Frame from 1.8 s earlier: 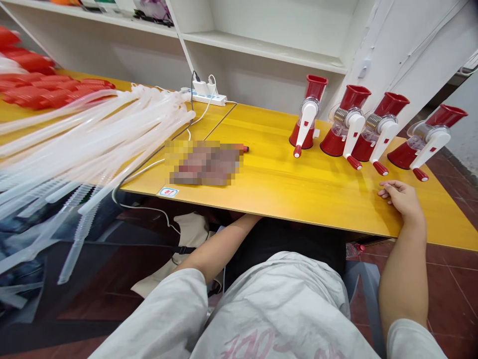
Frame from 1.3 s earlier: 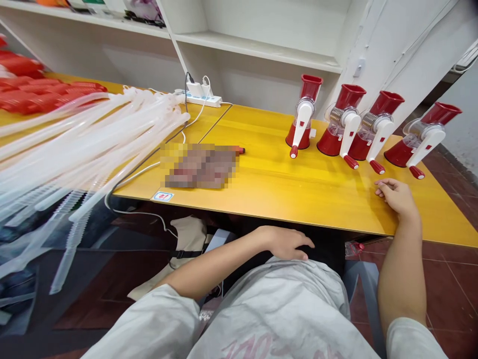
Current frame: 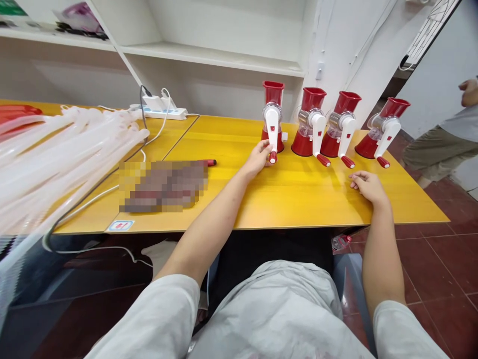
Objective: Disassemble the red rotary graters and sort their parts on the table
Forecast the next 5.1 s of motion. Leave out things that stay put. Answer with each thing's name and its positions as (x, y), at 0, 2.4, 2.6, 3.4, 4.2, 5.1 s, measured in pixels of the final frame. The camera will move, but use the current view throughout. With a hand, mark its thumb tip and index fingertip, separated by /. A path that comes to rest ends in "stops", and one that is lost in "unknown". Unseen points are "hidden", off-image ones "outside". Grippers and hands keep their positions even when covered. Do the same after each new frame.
red rotary grater body: (272, 116) (281, 130) (282, 131) (271, 138) (284, 157) (281, 150)
white crank with red grip: (273, 131) (277, 149) (277, 149) (288, 158) (312, 165) (303, 169)
metal grater drum with white hub: hidden hidden hidden (267, 136) (283, 158) (277, 150)
left hand: (272, 143)/(272, 143) (276, 145)/(272, 140) (268, 139)/(273, 143) (261, 132)/(269, 145) (247, 121)/(258, 142) (260, 121)/(262, 146)
right hand: (348, 176)/(349, 178) (294, 184)/(293, 168) (279, 198)/(286, 163) (296, 192)/(299, 185) (328, 185)/(327, 182) (304, 199)/(300, 190)

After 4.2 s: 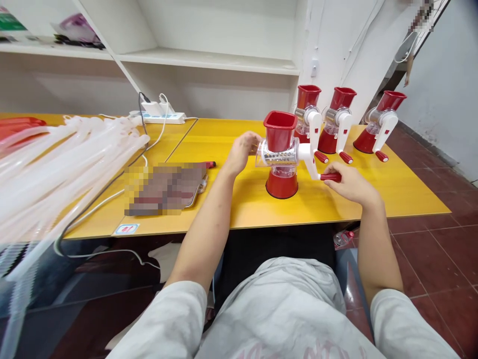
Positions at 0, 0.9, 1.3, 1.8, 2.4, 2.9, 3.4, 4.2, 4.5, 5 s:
white crank with red grip: (311, 163) (301, 167) (303, 168) (303, 173) (305, 177) (319, 175) (358, 163) (320, 183) (289, 210) (275, 233)
metal grater drum with white hub: (279, 157) (273, 148) (274, 149) stops
left hand: (243, 122)/(256, 142) (257, 121)/(260, 146) (262, 134)/(270, 145) (266, 129)/(267, 146) (265, 132)/(266, 146) (259, 124)/(265, 137) (245, 121)/(260, 130) (254, 190)/(262, 150) (286, 208)/(290, 192) (265, 209)/(284, 209)
right hand: (327, 181)/(326, 179) (303, 196)/(299, 187) (304, 178)/(301, 176) (302, 164)/(294, 180) (306, 175)/(295, 183) (322, 177)/(313, 185) (343, 167)/(353, 164) (301, 201)/(303, 180) (274, 233)/(273, 211) (280, 220)/(286, 213)

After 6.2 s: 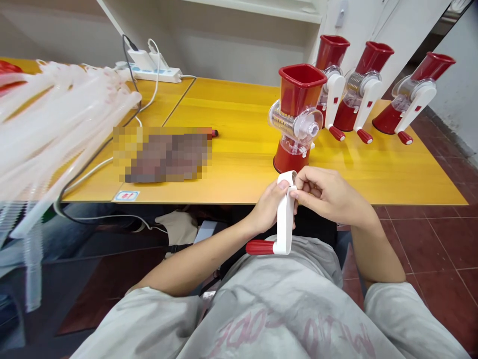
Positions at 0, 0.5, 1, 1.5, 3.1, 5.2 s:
white crank with red grip: (285, 214) (284, 211) (285, 206) (278, 196) (276, 198) (268, 222)
white crank cover strip: (289, 219) (288, 215) (289, 210) (284, 200) (281, 200) (272, 226)
left hand: (291, 174)/(294, 196) (278, 173)/(291, 204) (280, 169)/(289, 187) unknown
right hand: (288, 194)/(301, 195) (291, 190)/(297, 195) (290, 177)/(294, 188) (276, 192)/(286, 179) (283, 190)/(306, 184) (281, 219)/(293, 222)

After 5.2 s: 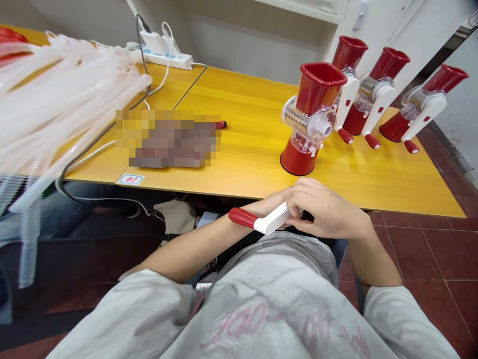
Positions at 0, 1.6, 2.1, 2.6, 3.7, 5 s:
white crank with red grip: (274, 217) (276, 206) (287, 188) (284, 191) (282, 185) (285, 184)
white crank cover strip: (278, 221) (285, 208) (297, 192) (291, 199) (288, 188) (385, 171)
right hand: (286, 216)/(299, 220) (296, 214)/(304, 207) (283, 207)/(302, 171) (272, 211)/(288, 168) (275, 186)/(282, 160) (376, 166)/(378, 159)

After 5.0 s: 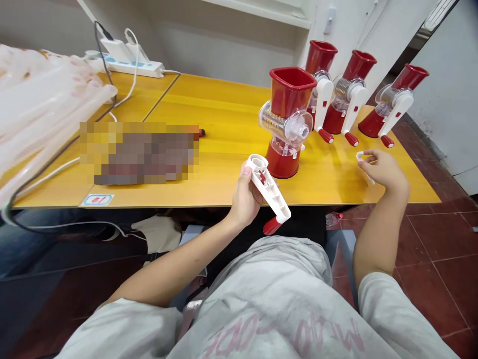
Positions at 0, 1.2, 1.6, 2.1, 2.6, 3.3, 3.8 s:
white crank with red grip: (269, 188) (276, 197) (285, 193) (287, 193) (406, 163) (381, 164) (391, 166)
left hand: (251, 158)/(260, 167) (259, 176)/(263, 178) (268, 184)/(261, 177) (274, 184)/(262, 176) (284, 188)/(271, 173) (284, 189)/(276, 176) (285, 192)/(279, 179)
right hand: (357, 162)/(359, 155) (375, 157)/(372, 157) (308, 219)/(293, 189) (303, 203)/(285, 192) (405, 166)/(403, 161) (367, 166)/(385, 154) (392, 165)/(396, 163)

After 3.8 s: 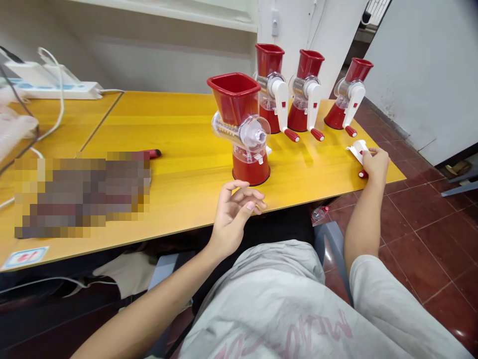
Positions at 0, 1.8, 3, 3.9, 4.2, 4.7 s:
red rotary grater body: (243, 131) (244, 133) (246, 134) (245, 135) (238, 140) (237, 148)
metal grater drum with white hub: (231, 131) (206, 129) (188, 103) (180, 106) stops
left hand: (254, 201)/(247, 188) (205, 110)/(206, 118) (210, 112)/(192, 108) unknown
right hand: (361, 152)/(364, 149) (266, 166)/(263, 124) (260, 172)/(260, 134) (259, 172)/(256, 143) (260, 174)/(253, 145) (264, 168)/(257, 153)

